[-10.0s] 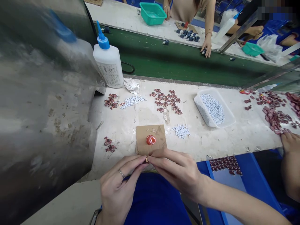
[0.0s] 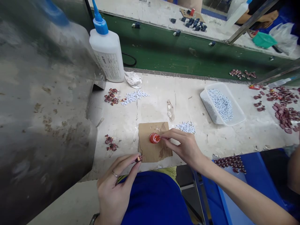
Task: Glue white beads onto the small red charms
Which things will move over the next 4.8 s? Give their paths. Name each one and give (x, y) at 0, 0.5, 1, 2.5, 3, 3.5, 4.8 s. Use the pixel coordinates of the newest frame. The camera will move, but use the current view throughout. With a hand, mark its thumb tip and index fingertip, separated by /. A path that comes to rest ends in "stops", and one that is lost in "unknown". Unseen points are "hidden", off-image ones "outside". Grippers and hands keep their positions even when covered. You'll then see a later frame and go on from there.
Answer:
small dark red charm: (138, 159) (147, 161) (149, 161) (177, 97) stops
small dark red charm: hidden hidden hidden hidden hidden (116, 185) (142, 159)
tiny white bead: (160, 136) (155, 158) hidden hidden hidden hidden hidden
left hand: (136, 165)/(139, 158) (146, 165)/(150, 159) (147, 165)/(153, 161) unknown
right hand: (165, 138)/(160, 139) (159, 163)/(156, 162) (163, 166)/(153, 162) (180, 128)/(175, 129) (179, 134)/(178, 135) (177, 135)/(175, 135) (164, 140)/(159, 140)

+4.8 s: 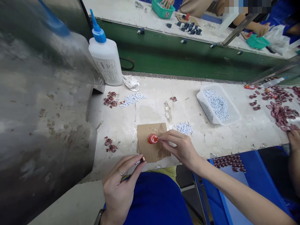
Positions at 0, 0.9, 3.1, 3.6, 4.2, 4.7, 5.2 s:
small dark red charm: (141, 160) (148, 161) (175, 105) stops
small dark red charm: hidden hidden hidden hidden (127, 181) (142, 166) (151, 167)
tiny white bead: hidden hidden hidden hidden (157, 139) (159, 142) (155, 165)
left hand: (141, 165)/(142, 158) (147, 165)/(150, 161) unknown
right hand: (162, 140)/(157, 141) (158, 164)/(149, 161) (175, 132)/(173, 132) (173, 132)/(171, 134) (161, 140)/(158, 141) (163, 144)/(159, 144) (160, 169)/(155, 169)

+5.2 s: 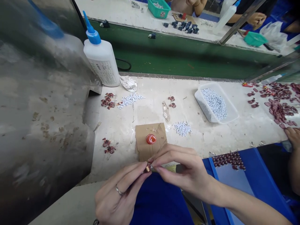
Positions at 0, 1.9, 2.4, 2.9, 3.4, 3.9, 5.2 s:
small dark red charm: hidden hidden hidden hidden (124, 163) (122, 161) (138, 163)
right hand: (157, 170)/(151, 170) (175, 125)/(173, 125) (175, 126)/(173, 128) (168, 131)/(167, 132) (173, 132)/(169, 132) (171, 131)/(169, 132) (157, 153)/(154, 154)

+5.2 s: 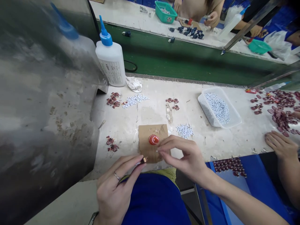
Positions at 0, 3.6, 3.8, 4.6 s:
small dark red charm: hidden hidden (126, 178) (148, 160)
tiny white bead: hidden (159, 140) (159, 140) (159, 149)
right hand: (161, 153)/(158, 154) (164, 142)/(160, 142) (163, 141)/(158, 141) (164, 151)/(159, 150)

